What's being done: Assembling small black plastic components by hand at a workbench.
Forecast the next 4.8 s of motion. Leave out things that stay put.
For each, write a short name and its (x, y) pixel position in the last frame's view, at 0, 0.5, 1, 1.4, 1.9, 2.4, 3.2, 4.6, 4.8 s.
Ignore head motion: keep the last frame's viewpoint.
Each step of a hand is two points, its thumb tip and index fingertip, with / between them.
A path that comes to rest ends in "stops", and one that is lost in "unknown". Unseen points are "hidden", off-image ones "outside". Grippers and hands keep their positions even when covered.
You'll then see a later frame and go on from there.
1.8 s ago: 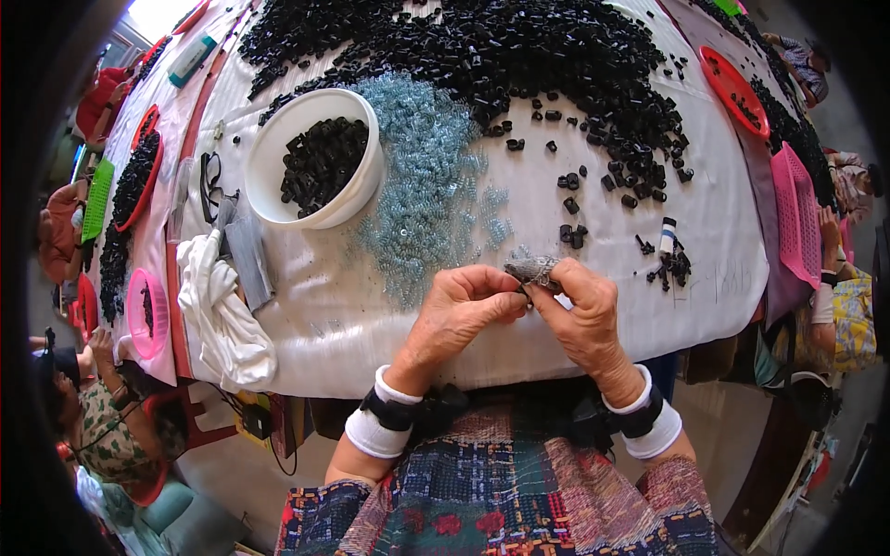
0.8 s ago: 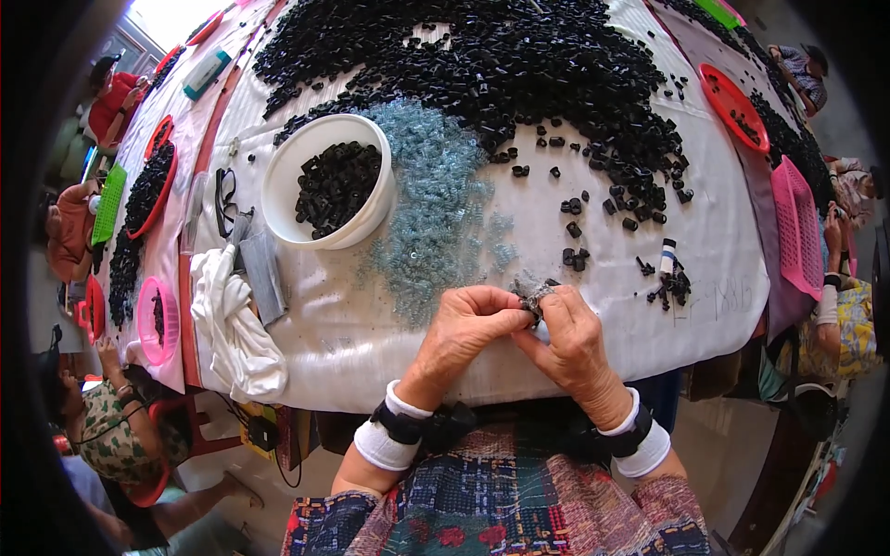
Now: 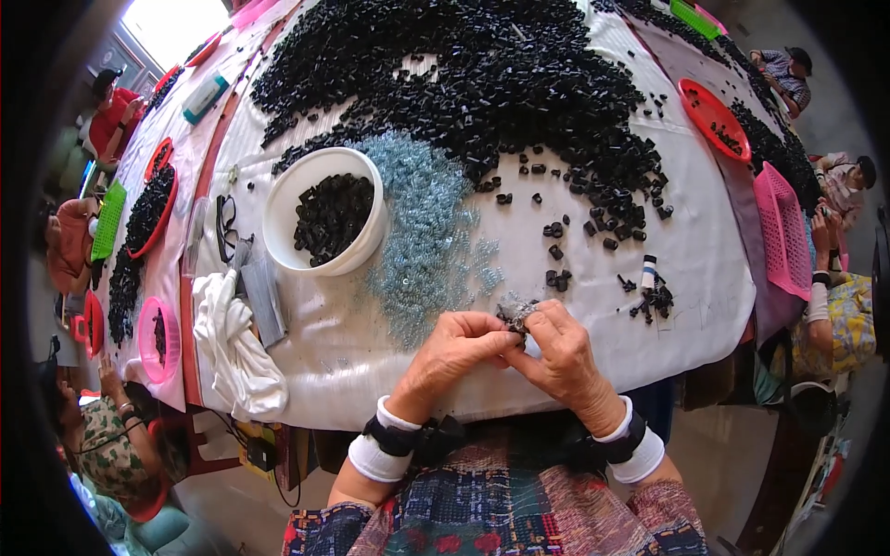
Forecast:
small black plastic component: (516, 331) (411, 243) hidden hidden hidden hidden hidden hidden hidden
left hand: (512, 335)/(517, 340) (390, 246)/(417, 252) (341, 246)/(362, 232) (470, 319)/(482, 316) (487, 313)/(497, 312) (482, 318)/(488, 311) (504, 328)/(503, 314) (508, 334)/(509, 319) (508, 329)/(510, 316)
right hand: (510, 344)/(527, 329) (580, 275)/(591, 262) (576, 278)/(577, 263) (549, 283)/(546, 261) (525, 302)/(514, 268) (529, 297)/(521, 275) (529, 329)/(525, 316) (526, 322)/(524, 300) (530, 323)/(524, 303)

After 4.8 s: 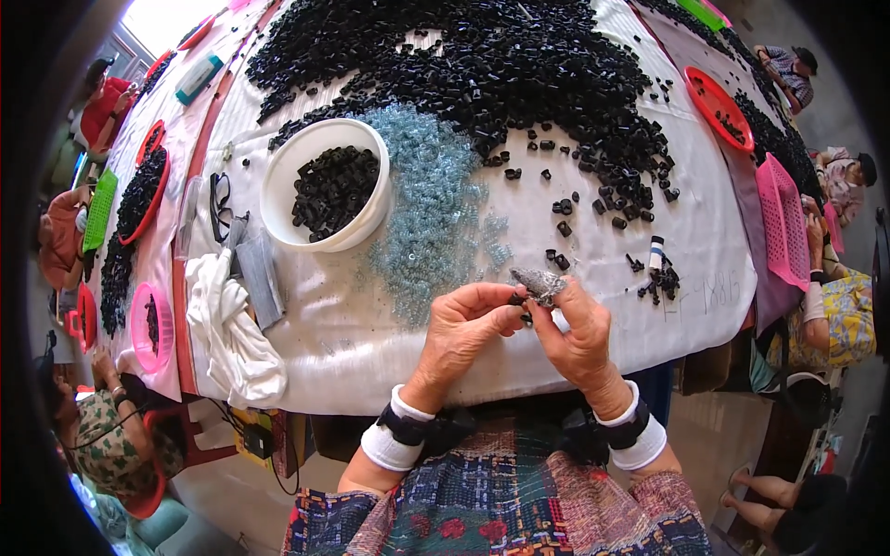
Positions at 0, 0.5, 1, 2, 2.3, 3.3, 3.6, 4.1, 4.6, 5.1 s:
small black plastic component: (516, 299) (497, 286) (493, 285) (511, 297) (514, 296) (516, 300) (517, 299) (509, 292) (507, 298) (518, 303)
small black plastic cap: hidden hidden (579, 236) (557, 293) (557, 299) hidden hidden hidden hidden hidden
left hand: (515, 308)/(516, 295) (496, 294)/(497, 279) (493, 296)/(492, 283) (510, 307)/(510, 295) (512, 309)/(512, 294) (513, 307)/(514, 297) (514, 302)/(516, 298) (506, 295)/(510, 295) stops
right hand: (537, 302)/(533, 281) (581, 290)/(584, 282) (578, 249)/(581, 240) (534, 281)/(545, 259) (528, 290)/(539, 270) (530, 295)/(539, 286) (530, 293)/(537, 282) (524, 299)/(527, 283) (492, 316)/(513, 293) (510, 311)/(532, 298)

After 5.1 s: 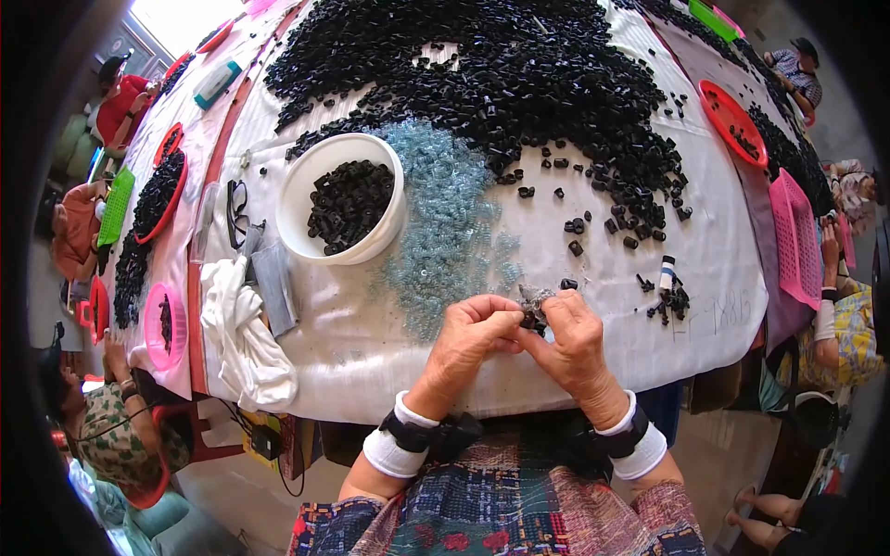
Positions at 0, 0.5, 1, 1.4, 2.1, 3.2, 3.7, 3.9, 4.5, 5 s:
left hand: (516, 310)/(522, 314) (516, 316)/(522, 316) (467, 272)/(481, 275) (338, 224)/(373, 213) (506, 308)/(510, 301) (513, 315)/(517, 301) (520, 320)/(522, 307) stops
right hand: (521, 327)/(543, 316) (521, 329)/(541, 325) (549, 321)/(563, 297) (592, 289)/(597, 276) (522, 330)/(516, 296) (538, 294)/(547, 264) (533, 307)/(546, 283) (536, 313)/(545, 299) (539, 323)/(542, 307) (548, 322)/(545, 294)

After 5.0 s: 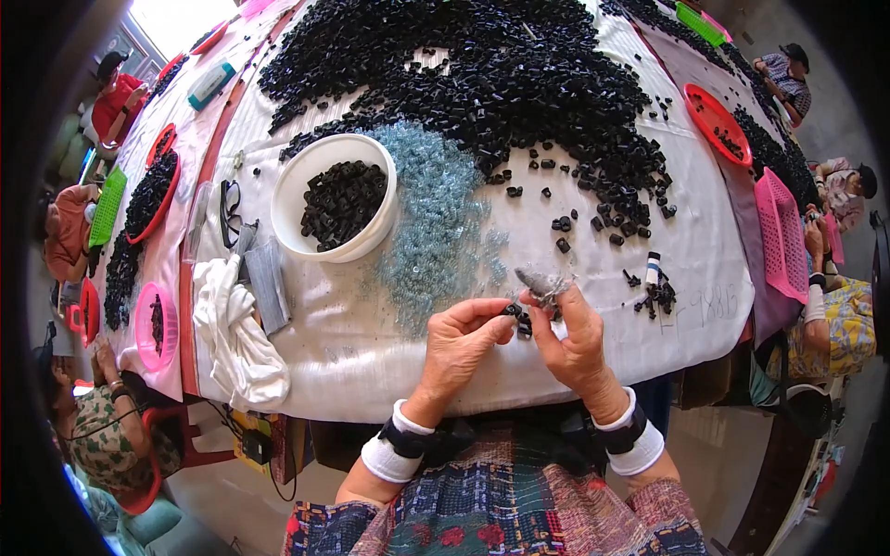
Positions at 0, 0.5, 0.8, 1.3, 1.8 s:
right hand: (537, 319)/(533, 290) (594, 220)/(595, 207) (567, 229)/(568, 219) (571, 246)/(569, 229) (571, 255)/(566, 242)

